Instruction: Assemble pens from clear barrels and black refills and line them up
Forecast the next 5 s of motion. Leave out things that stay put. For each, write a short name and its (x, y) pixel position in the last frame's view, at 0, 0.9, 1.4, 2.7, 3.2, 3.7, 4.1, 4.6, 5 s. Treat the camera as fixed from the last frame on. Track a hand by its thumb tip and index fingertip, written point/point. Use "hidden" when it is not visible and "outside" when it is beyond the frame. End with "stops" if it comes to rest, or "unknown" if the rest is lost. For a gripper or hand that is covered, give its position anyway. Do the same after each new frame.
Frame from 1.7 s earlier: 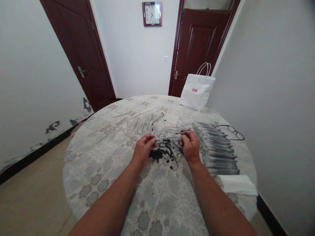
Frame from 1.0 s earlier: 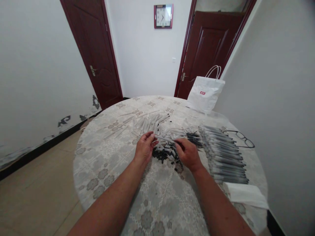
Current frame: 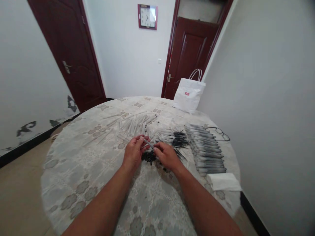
clear pen with black refill: (150, 145) (200, 130) (199, 134) hidden hidden hidden hidden hidden hidden
clear pen barrel: hidden hidden hidden hidden (149, 144) (144, 144) (143, 143) (145, 142) (147, 144)
black pen refill: hidden hidden hidden hidden hidden (174, 147) (165, 146) (159, 144) (156, 145)
left hand: (144, 137)/(144, 136) (150, 141)/(149, 141) (148, 141)/(148, 141) (149, 145)/(151, 144) (153, 145)/(153, 144) (146, 138)/(146, 141) (146, 138)/(145, 142) (145, 138)/(145, 141) (148, 140)/(149, 142)
right hand: (155, 149)/(153, 149) (207, 136)/(205, 135) (204, 136)/(203, 135) (167, 150)/(171, 149) (163, 148)/(162, 148) (174, 147)/(175, 147) (169, 147)/(169, 149) (164, 143)/(165, 143) (161, 146)/(161, 143)

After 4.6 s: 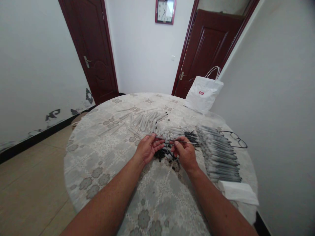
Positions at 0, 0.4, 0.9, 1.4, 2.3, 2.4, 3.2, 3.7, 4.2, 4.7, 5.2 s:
clear pen barrel: (156, 138) (158, 140) (162, 144) (154, 138) (159, 138) (160, 138) (161, 138) stops
gray pen tip: hidden hidden hidden (174, 167) (172, 140) (171, 140) hidden hidden hidden hidden hidden
left hand: (156, 134)/(155, 137) (159, 136)/(159, 138) (167, 144)/(169, 144) (154, 134)/(156, 137) (160, 136)/(160, 136) (160, 136)/(160, 137) (162, 137)/(162, 137) (162, 137)/(163, 138) stops
right hand: (176, 141)/(176, 141) (172, 143)/(172, 141) (179, 140)/(170, 140) (176, 165)/(175, 164) (172, 143)/(172, 141) (172, 143)/(172, 141) (174, 143)/(173, 140) (175, 143)/(172, 141) (175, 143)/(175, 142) (177, 142)/(175, 148) (175, 144)/(175, 152)

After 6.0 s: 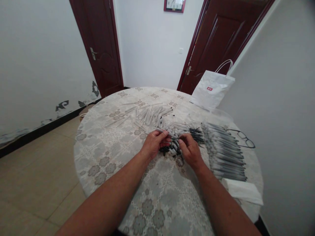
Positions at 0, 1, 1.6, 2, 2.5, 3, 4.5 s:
clear pen barrel: (168, 134) (170, 136) (189, 130) (194, 130) (186, 133) (182, 133) (174, 137)
left hand: (168, 132)/(168, 133) (169, 133)/(170, 135) (172, 152)/(173, 152) (172, 148)/(173, 147) (169, 138)/(169, 136) (168, 133)/(168, 133) (171, 134)/(171, 133)
right hand: (180, 140)/(179, 140) (178, 141)/(177, 139) (197, 133)/(194, 130) (202, 133)/(200, 131) (198, 134)/(196, 133) (196, 133)/(193, 133) (176, 142)/(174, 141)

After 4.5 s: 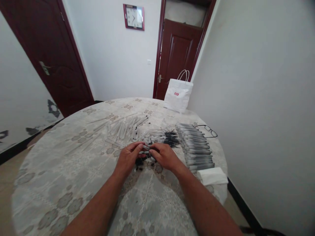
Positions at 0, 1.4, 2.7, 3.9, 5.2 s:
clear pen barrel: (148, 147) (193, 138) hidden hidden hidden
clear pen barrel: hidden hidden (129, 146) (137, 145) (129, 145)
left hand: (143, 145)/(145, 144) (137, 142)/(139, 144) (130, 143)/(130, 141) (138, 143)/(138, 145) (130, 140)/(131, 143)
right hand: (151, 151)/(148, 151) (198, 141)/(194, 139) (158, 141)/(155, 138) (147, 147)/(143, 144) (145, 157)/(144, 157)

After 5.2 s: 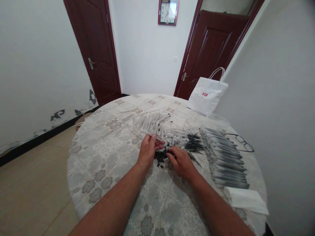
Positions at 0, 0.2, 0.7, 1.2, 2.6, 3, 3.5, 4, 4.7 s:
clear pen barrel: (155, 139) (157, 140) (157, 140) (157, 139) (157, 140) (157, 140) (158, 140) (158, 140) (161, 141)
gray pen tip: hidden hidden hidden hidden hidden hidden hidden (173, 154) (174, 142)
left hand: (156, 135)/(157, 138) (159, 136)/(159, 138) (158, 135)/(159, 139) (158, 135)/(159, 138) (157, 136)/(158, 138) (159, 137)/(159, 140) (161, 138)/(160, 140) (163, 139)/(161, 140) (165, 141)/(165, 140)
right hand: (169, 154)/(167, 154) (171, 152)/(168, 151) (174, 152)/(171, 151) (175, 151)/(172, 150) (180, 154)/(176, 154) (179, 159)/(175, 160) (177, 160)/(175, 159) (175, 159)/(174, 158) (177, 146)/(173, 142)

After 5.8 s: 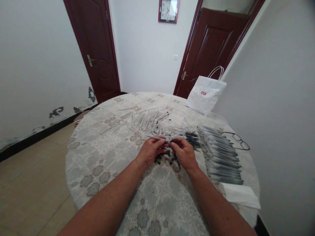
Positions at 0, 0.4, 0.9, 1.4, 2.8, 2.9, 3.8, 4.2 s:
clear pen barrel: (158, 140) (158, 140) (159, 140) (160, 141) (161, 140) (161, 140) (165, 138) (165, 138)
right hand: (172, 143)/(172, 141) (172, 144)/(172, 142) (173, 143)/(171, 146) (173, 144)/(172, 146) (174, 144)/(172, 149) (173, 145)/(172, 144) (179, 139)/(175, 148) (177, 141)/(176, 150)

